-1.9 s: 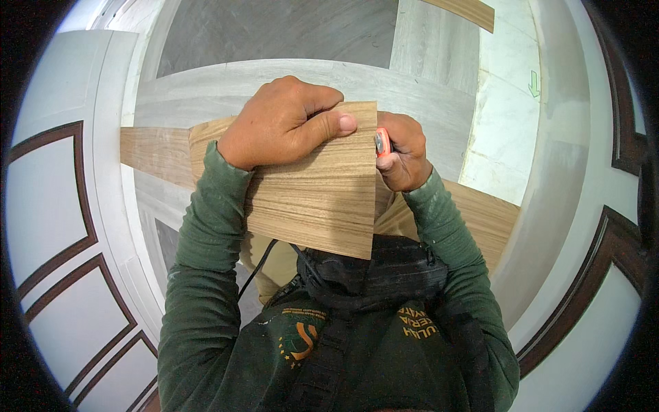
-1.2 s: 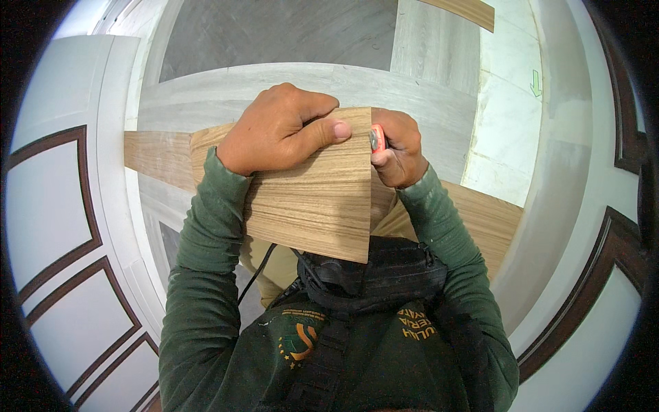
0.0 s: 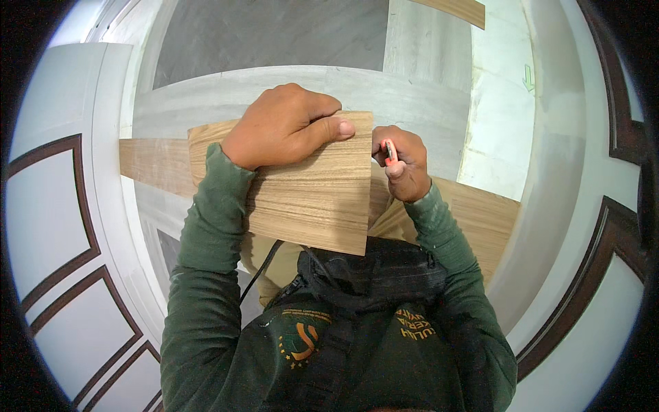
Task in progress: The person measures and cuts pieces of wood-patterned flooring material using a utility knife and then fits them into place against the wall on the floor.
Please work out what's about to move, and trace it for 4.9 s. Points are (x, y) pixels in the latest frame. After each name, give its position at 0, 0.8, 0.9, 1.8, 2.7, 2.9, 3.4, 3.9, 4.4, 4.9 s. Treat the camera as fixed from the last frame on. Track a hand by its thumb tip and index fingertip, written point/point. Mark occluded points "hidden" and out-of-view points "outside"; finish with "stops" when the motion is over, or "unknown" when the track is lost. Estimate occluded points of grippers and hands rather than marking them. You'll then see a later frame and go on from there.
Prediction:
wood-patterned flooring plank: (290, 188) (293, 190) (292, 190) (298, 194) (291, 182) (295, 178) (293, 181) (233, 117) (306, 63) (343, 84)
red and black utility knife: (390, 154) (367, 150) (368, 150) (384, 138) (398, 135) (401, 152) (419, 165) (464, 241) (462, 245) (460, 249)
left hand: (351, 125)/(310, 127) (355, 128)/(318, 130) (354, 128)/(318, 132) (352, 136)/(312, 142) (356, 123)/(318, 123) (361, 118)/(325, 120) (359, 111)/(328, 114) (221, 15)/(231, 50) outside/(321, 12) (358, 17)/(335, 36)
right hand: (391, 168)/(375, 153) (385, 159)/(366, 143) (383, 158)/(366, 143) (367, 157)/(360, 136) (412, 121)/(386, 132) (418, 139)/(388, 147) (430, 141)/(408, 144) (457, 233)/(460, 240) (458, 227)/(471, 227) (379, 160)/(382, 145)

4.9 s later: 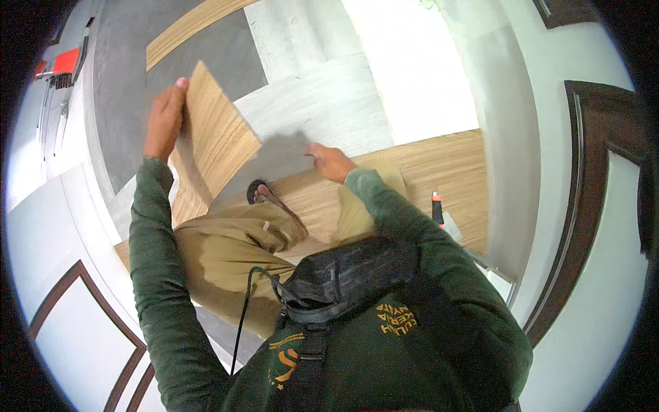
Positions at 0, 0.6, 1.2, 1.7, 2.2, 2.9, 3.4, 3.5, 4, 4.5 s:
wood-patterned flooring plank: (211, 139) (350, 116) (364, 130) (363, 130) (371, 124) stops
left hand: (181, 80)/(183, 103) (365, 59)/(351, 58) (332, 128)/(324, 115) (326, 124)/(319, 115) (320, 124)/(313, 116) (314, 122)/(307, 119) stops
right hand: (311, 164)/(309, 148) (373, 120)/(368, 123) (434, 127)/(431, 141) (433, 133)/(444, 139) (436, 133)/(455, 123) stops

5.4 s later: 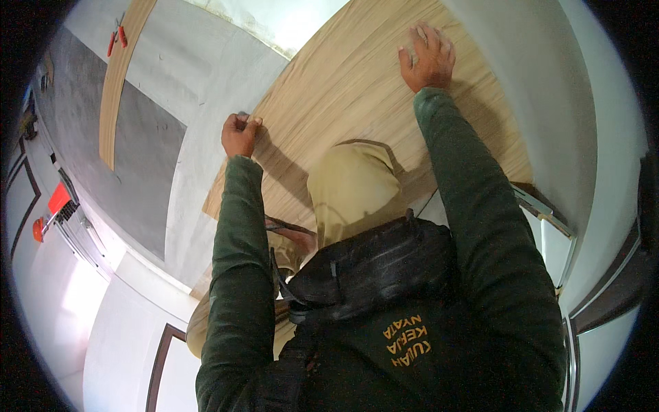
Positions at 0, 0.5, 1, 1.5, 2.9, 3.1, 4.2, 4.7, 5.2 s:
wood-patterned flooring plank: (299, 93) (299, 91) (300, 92) (306, 87) (316, 75) (316, 79) (298, 96) (311, 88) (309, 85)
left hand: (257, 119)/(247, 122) (258, 118)/(245, 119) (260, 118)/(246, 122) (350, 91)/(295, 58) (358, 108)/(304, 60) (357, 109)/(303, 62) (315, 151)/(273, 105) unknown

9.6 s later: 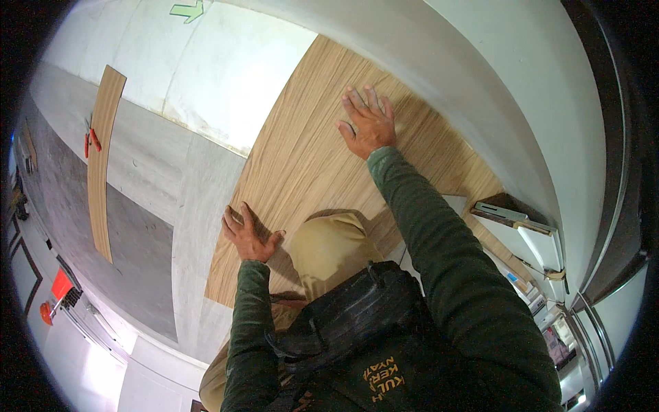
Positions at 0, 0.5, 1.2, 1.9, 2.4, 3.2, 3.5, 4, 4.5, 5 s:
wood-patterned flooring plank: (270, 171) (270, 171) (270, 172) (267, 178) (270, 207) (278, 167) stops
left hand: (284, 232)/(242, 204) (283, 234)/(243, 204) (283, 233)/(244, 202) (283, 235)/(247, 200) (226, 279)/(220, 300) (218, 291)/(229, 287) stops
right hand: (341, 125)/(345, 98) (339, 127)/(344, 98) (343, 124)/(347, 98) (346, 120)/(349, 94) (365, 106)/(366, 81) (343, 127)/(351, 96) stops

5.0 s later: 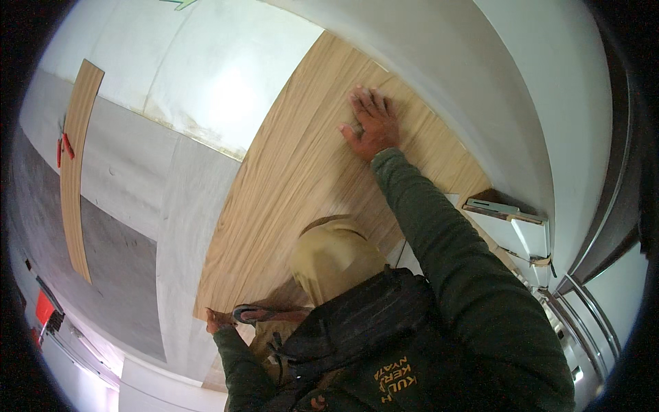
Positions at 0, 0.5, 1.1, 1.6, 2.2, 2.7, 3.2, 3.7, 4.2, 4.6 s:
left hand: (203, 308)/(217, 302) (205, 305)/(214, 300) (202, 305)/(212, 297) (203, 307)/(210, 299) (281, 215)/(230, 194) (311, 179)/(276, 143) (308, 176)/(256, 134) (307, 182)/(262, 141) stops

